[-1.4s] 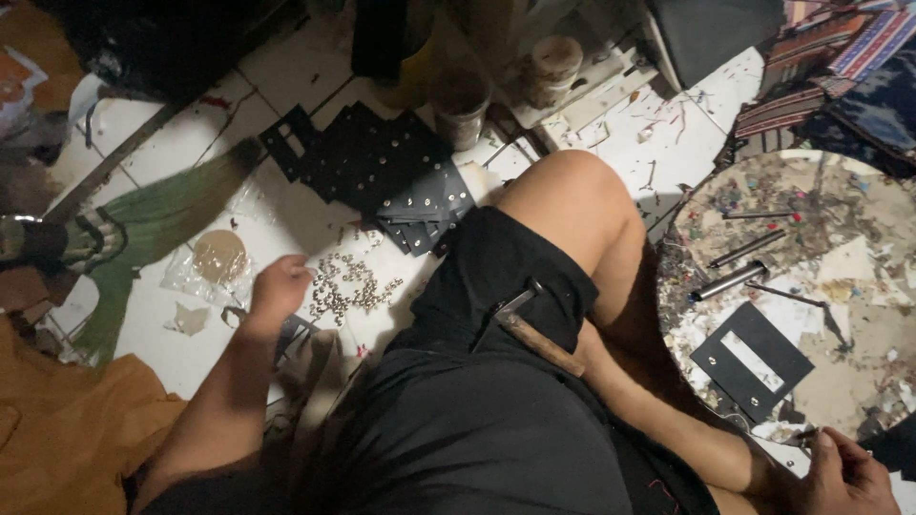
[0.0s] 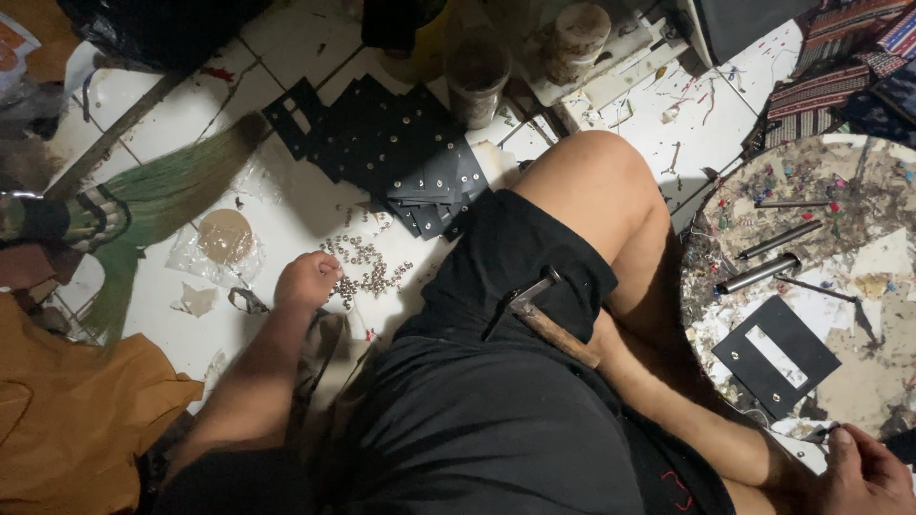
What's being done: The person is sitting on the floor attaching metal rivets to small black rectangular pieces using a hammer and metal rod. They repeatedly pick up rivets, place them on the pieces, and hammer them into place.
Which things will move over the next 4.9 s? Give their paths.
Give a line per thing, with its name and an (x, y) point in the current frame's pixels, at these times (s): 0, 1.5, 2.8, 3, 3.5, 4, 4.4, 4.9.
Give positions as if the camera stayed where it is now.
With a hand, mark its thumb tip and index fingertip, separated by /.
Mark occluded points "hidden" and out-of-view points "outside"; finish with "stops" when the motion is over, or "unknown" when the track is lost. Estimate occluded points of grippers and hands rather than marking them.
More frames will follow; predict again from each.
black rectangular piece with slot: (776, 358) (776, 358) (776, 358) (765, 355) (818, 408) (794, 423) (804, 436) (756, 426)
left hand: (340, 273)/(337, 269) (329, 263)/(327, 262) (753, 418)/(763, 418) (769, 327)/(801, 292) (802, 379)/(801, 368) (821, 418)/(820, 415) (835, 448)/(843, 444) (766, 447)/(769, 431)
right hand: (843, 433)/(848, 427) (840, 428)/(846, 426) (778, 450)/(790, 439) (806, 462)/(806, 449) (851, 442)/(858, 441) (849, 452)/(860, 451) (831, 457)/(844, 459) (807, 458)/(803, 455)

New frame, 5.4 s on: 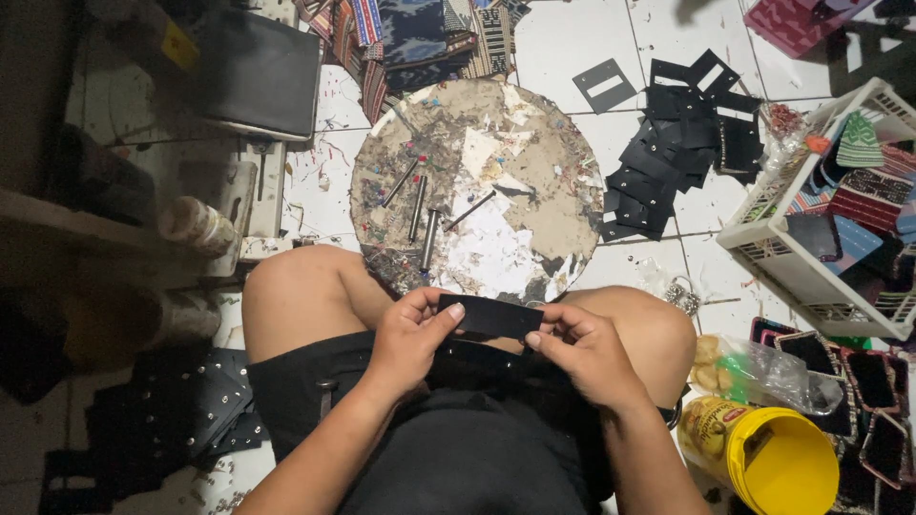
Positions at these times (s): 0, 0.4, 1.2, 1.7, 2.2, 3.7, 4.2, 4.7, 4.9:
black rectangular piece with slot: (490, 326) (486, 319) (488, 284) stops
left hand: (454, 309)/(453, 299) (441, 297)/(448, 295) (101, 483)/(104, 485) outside (184, 494)/(190, 496) outside outside outside outside
right hand: (531, 341)/(528, 315) (528, 305)/(529, 288) (554, 240)/(555, 235) (546, 244)/(550, 241) stops

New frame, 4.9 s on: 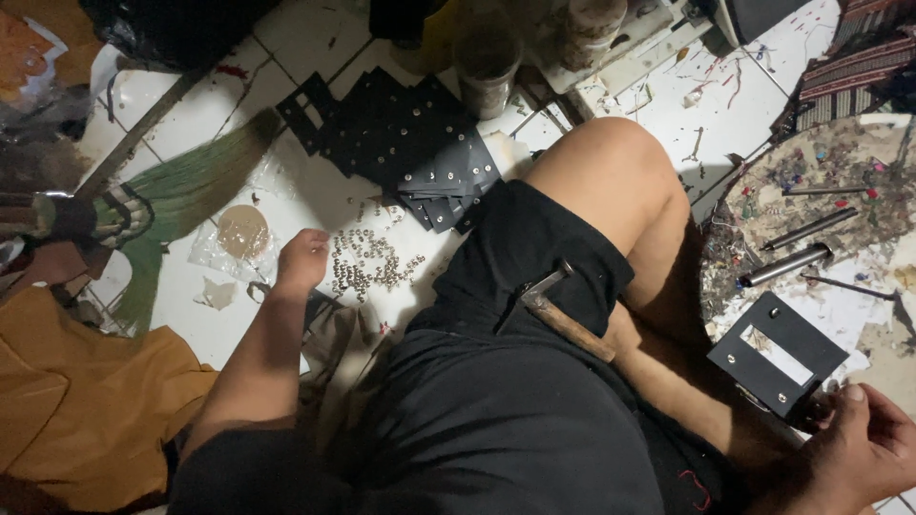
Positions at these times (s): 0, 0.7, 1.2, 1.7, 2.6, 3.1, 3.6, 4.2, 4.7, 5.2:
black rectangular piece with slot: (776, 355) (776, 355) (776, 355) (776, 355) (785, 361) (802, 367) (797, 378) (795, 394) (784, 397) (808, 404)
left hand: (320, 247)/(328, 239) (339, 262)/(334, 262) (353, 225)/(347, 224) (736, 396)/(737, 384) (782, 327)/(795, 317) (797, 336)/(797, 332) (795, 349)/(811, 350) (788, 356)/(797, 356) (752, 358)/(764, 357) (766, 360)/(779, 357)
right hand: (855, 389)/(862, 388) (853, 389)/(862, 388) (842, 408)/(850, 404) (760, 428)/(779, 416) (836, 368)/(839, 359) (844, 362)/(858, 346) (835, 387)/(844, 378) (836, 422)/(845, 415) (841, 437)/(852, 435) (888, 445)/(896, 444)

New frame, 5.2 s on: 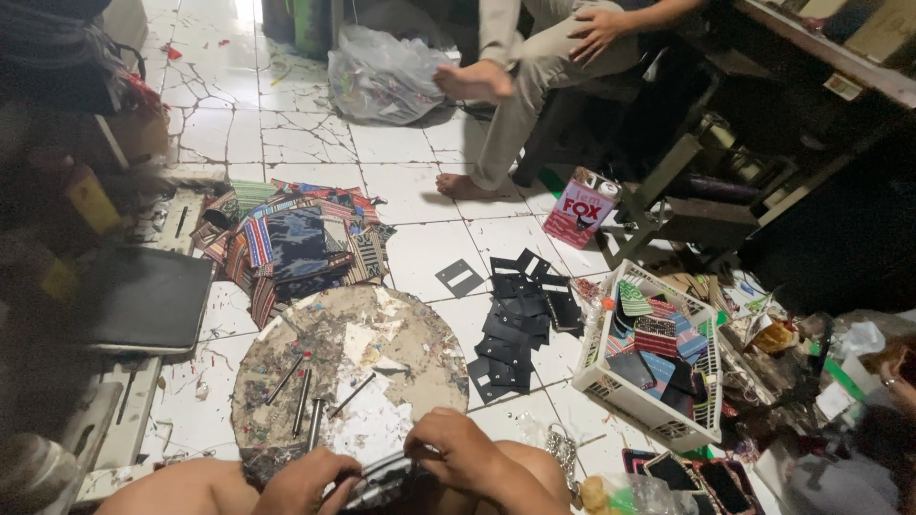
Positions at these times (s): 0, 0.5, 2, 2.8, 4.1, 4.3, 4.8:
black rectangular piece with slot: (384, 479) (371, 436) (355, 420) stops
left hand: (356, 483)/(361, 469) (375, 477)/(372, 485) (326, 502)/(322, 486) outside outside outside outside/(366, 497)
right hand: (413, 453)/(409, 452) (410, 436)/(414, 434) (390, 437)/(384, 419) (408, 432)/(406, 412) (407, 455)/(407, 436) outside (380, 492)/(376, 484)

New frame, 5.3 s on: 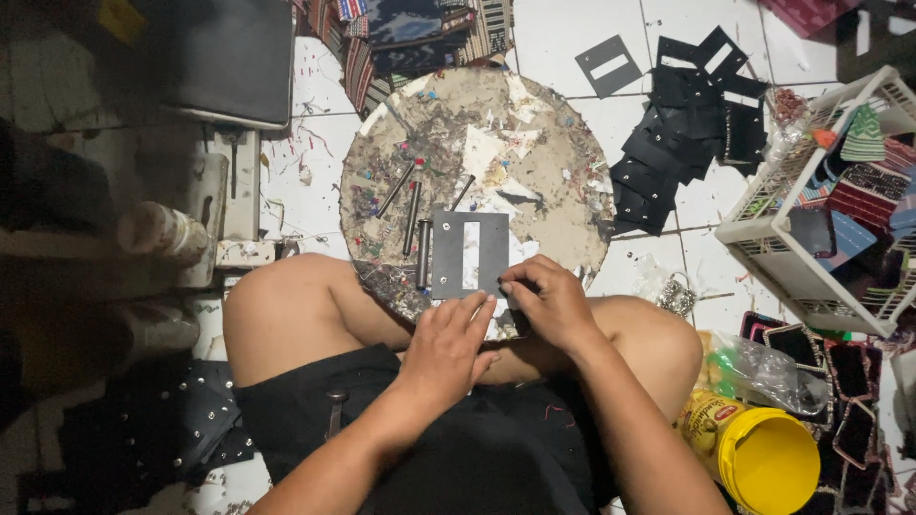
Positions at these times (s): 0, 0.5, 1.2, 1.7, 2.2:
left hand: (494, 358)/(494, 300) (491, 354)/(494, 298) (491, 356)/(494, 299) (498, 300)/(496, 279) (487, 275)/(487, 273)
right hand: (508, 285)/(505, 279) (500, 281)/(495, 270) (498, 289)/(500, 284) (533, 268)/(537, 257) (501, 283)/(503, 273)

